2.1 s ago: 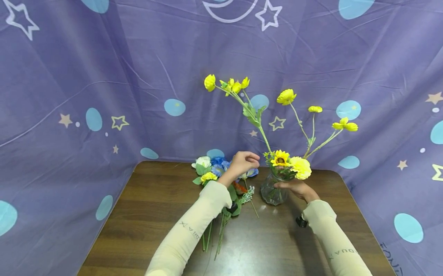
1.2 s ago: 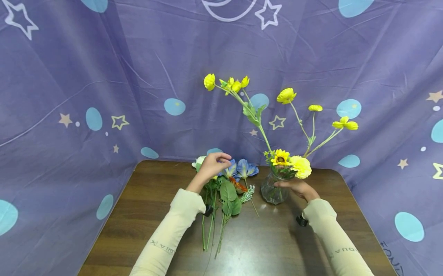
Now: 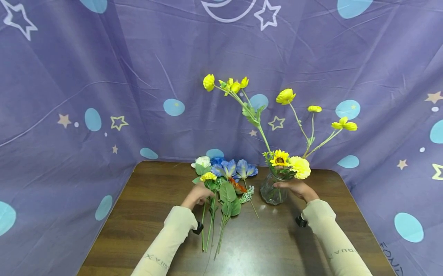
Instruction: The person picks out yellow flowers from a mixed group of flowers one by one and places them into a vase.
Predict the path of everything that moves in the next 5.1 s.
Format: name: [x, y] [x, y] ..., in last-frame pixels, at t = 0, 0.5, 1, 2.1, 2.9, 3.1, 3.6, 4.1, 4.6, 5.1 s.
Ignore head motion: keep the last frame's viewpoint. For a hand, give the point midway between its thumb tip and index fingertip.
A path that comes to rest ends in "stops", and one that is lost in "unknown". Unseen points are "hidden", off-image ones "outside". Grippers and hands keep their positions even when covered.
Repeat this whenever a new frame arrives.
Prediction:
yellow carnation with leafy stem: [208, 178] [208, 178] [209, 178] [209, 171] [212, 156] [215, 151] [220, 140] [222, 135] [227, 136] [242, 129]
left hand: [206, 194] [206, 195] [207, 196] [207, 186] [209, 171] [212, 167] [218, 157] [220, 147] [223, 142] [239, 135]

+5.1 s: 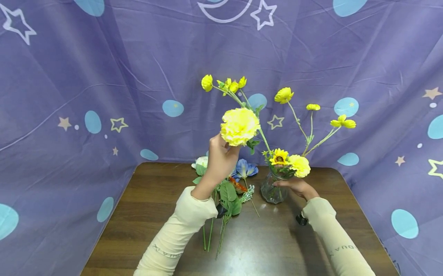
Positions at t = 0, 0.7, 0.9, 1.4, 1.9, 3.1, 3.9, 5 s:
yellow carnation with leafy stem: [240, 129] [253, 119] [250, 110] [231, 92] [225, 80] [243, 88] [244, 92] [267, 112]
left hand: [238, 134] [256, 126] [256, 120] [245, 108] [243, 99] [255, 106] [254, 109] [271, 125]

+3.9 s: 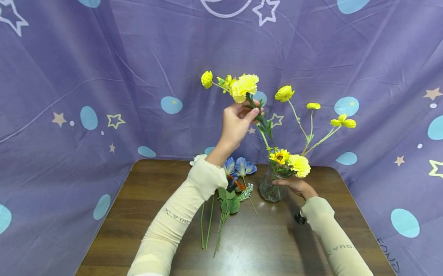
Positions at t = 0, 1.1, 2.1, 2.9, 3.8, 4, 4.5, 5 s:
yellow carnation with leafy stem: [245, 90] [268, 110] [273, 114] [275, 110] [280, 125] [281, 126] [281, 134] [281, 137]
left hand: [255, 107] [272, 124] [277, 129] [279, 128] [277, 145] [276, 147] [275, 153] [271, 155]

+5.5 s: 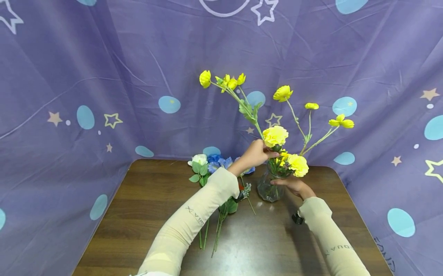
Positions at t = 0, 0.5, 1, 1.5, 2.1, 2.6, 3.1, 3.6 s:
yellow carnation with leafy stem: [276, 138] [274, 137] [272, 138] [263, 139] [255, 143] stops
left hand: [272, 157] [271, 156] [270, 157] [264, 154] [258, 153] [255, 160] [254, 163] [252, 165]

